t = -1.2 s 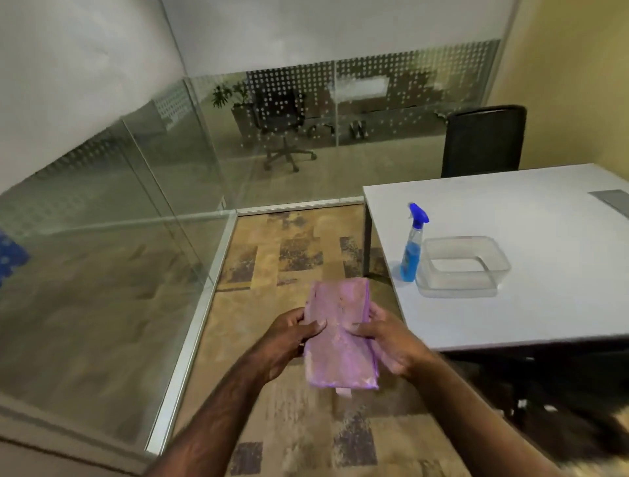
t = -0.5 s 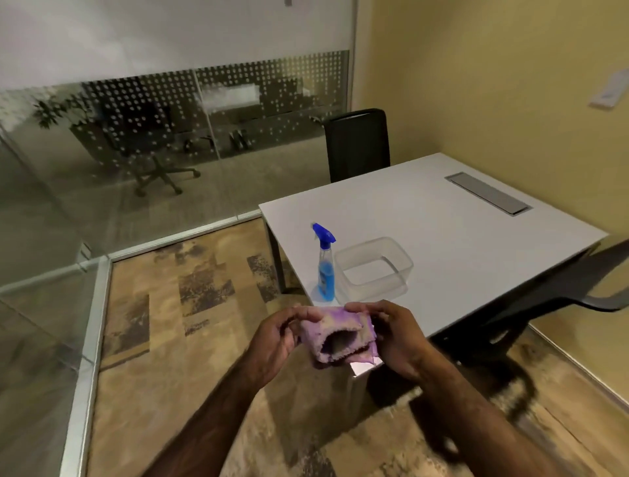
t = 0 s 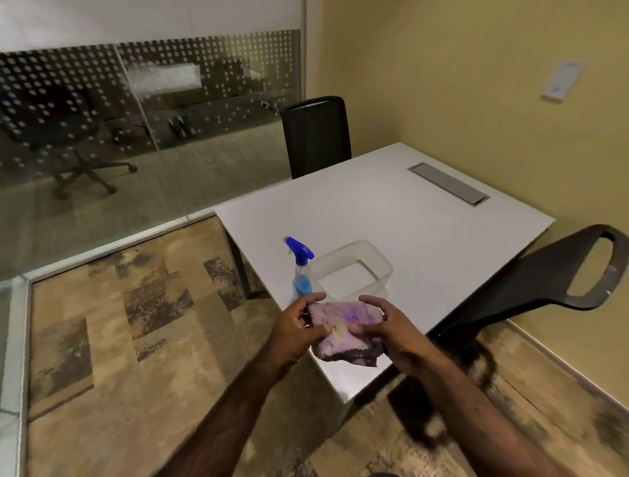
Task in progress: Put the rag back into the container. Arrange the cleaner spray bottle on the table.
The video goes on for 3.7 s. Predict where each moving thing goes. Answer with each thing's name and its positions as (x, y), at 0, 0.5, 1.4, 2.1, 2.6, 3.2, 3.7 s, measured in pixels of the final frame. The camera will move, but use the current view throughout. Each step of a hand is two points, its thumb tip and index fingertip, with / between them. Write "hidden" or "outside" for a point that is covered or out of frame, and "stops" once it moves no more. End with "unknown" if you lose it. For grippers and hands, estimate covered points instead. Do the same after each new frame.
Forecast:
purple rag: (345, 331) (374, 276) (369, 255) (375, 240) stops
blue cleaner spray bottle: (301, 273) (301, 273) (301, 273) (301, 273) (302, 281) (309, 251) (327, 251)
left hand: (328, 332)/(326, 298) (357, 286)/(355, 271) (358, 276)/(361, 275) (351, 262)/(345, 262) (314, 265)/(291, 261) (322, 235)/(313, 228) (339, 238)/(324, 232)
right hand: (351, 333)/(357, 303) (378, 274)/(386, 263) (360, 258)/(353, 257) (347, 262)/(336, 250) (305, 279)/(299, 267) (316, 252)/(307, 237) (334, 251)/(326, 238)

